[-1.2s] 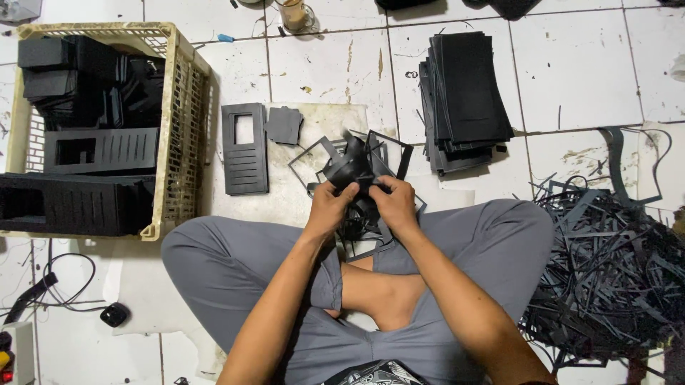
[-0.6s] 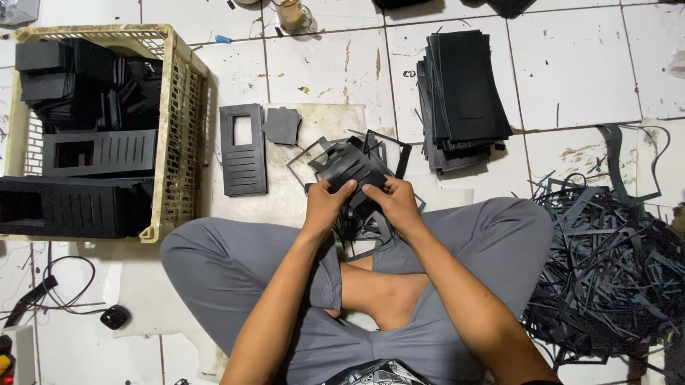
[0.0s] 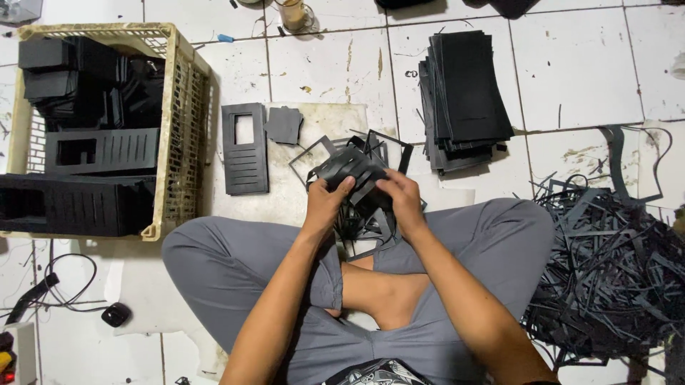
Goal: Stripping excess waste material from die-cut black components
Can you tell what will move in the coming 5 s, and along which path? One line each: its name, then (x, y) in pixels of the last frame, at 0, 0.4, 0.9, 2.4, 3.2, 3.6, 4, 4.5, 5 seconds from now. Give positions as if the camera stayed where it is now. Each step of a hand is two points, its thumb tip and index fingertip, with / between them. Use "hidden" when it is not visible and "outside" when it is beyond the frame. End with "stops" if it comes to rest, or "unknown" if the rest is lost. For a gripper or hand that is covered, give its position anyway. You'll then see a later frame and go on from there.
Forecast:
left hand: (356, 178)/(353, 177) (328, 176)/(359, 184) (333, 163)/(338, 162) (358, 185)/(350, 168) (357, 186)/(351, 168) (348, 180)/(342, 167) (352, 182)/(346, 169) (360, 190)/(353, 170) (345, 179)/(337, 163)
right hand: (378, 182)/(375, 173) (359, 192)/(352, 173) (367, 188)/(366, 182) (371, 176)/(370, 169) (367, 180)/(366, 177) (369, 207)/(369, 207) (370, 180)/(370, 174) (364, 187)/(363, 185) (377, 186)/(379, 192)

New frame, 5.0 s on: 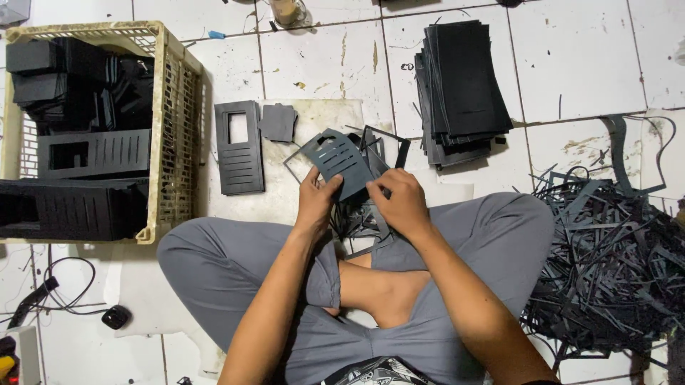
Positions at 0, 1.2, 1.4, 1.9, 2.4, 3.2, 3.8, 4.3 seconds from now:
black die-cut panel with slots and window: (339, 163) (342, 164) (339, 163) (344, 162) (350, 163) (335, 162) (365, 168) (327, 201)
left hand: (340, 177)/(332, 161) (346, 187)/(335, 164) (344, 181)/(331, 157) (351, 186)/(337, 157) (355, 188)/(343, 158) (305, 163)/(329, 154) (327, 169)/(338, 159) (303, 208)/(301, 190)
right hand: (372, 184)/(374, 190) (362, 212)/(363, 214) (375, 187)/(375, 188) (368, 183)/(367, 180) (372, 181)/(372, 177) (377, 185)/(368, 180) (378, 170)/(370, 161) (353, 203)/(348, 190)

